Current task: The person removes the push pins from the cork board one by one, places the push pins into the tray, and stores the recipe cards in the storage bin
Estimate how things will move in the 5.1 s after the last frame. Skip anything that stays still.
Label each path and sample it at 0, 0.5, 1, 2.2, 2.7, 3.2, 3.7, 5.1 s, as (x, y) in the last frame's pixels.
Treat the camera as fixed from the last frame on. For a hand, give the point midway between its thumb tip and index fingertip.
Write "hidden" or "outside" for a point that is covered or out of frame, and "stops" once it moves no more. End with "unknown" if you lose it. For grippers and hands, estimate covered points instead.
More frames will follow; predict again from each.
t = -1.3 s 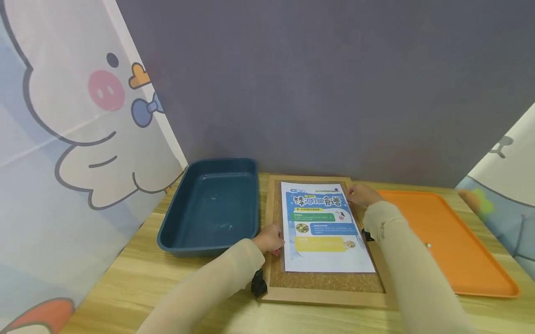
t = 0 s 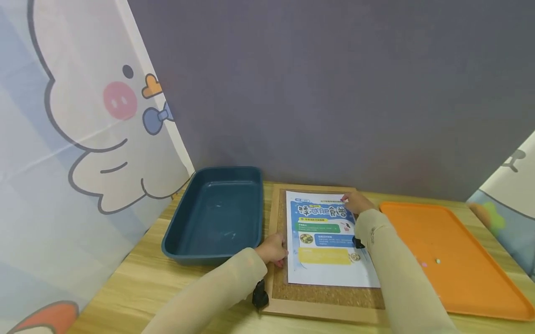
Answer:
laminated recipe card: (327, 238) (327, 238) (327, 238) (327, 238) (327, 238) (327, 230) (327, 227) (308, 203)
purple push pin: (343, 199) (343, 199) (343, 199) (345, 197) (344, 202) (351, 202) (358, 206) (389, 218)
left hand: (286, 256) (287, 257) (287, 257) (287, 257) (289, 254) (292, 242) (291, 238) (266, 216)
right hand: (346, 206) (346, 205) (346, 204) (348, 204) (348, 209) (354, 210) (363, 211) (395, 223)

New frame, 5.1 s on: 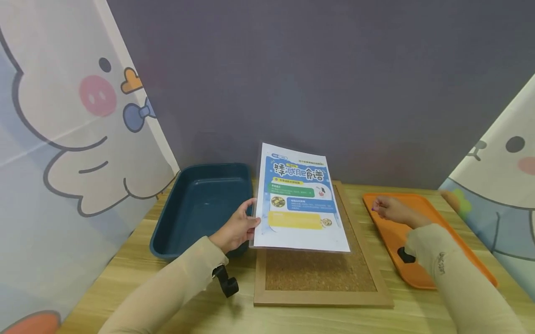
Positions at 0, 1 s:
purple push pin: (374, 208) (431, 231)
right hand: (379, 212) (438, 236)

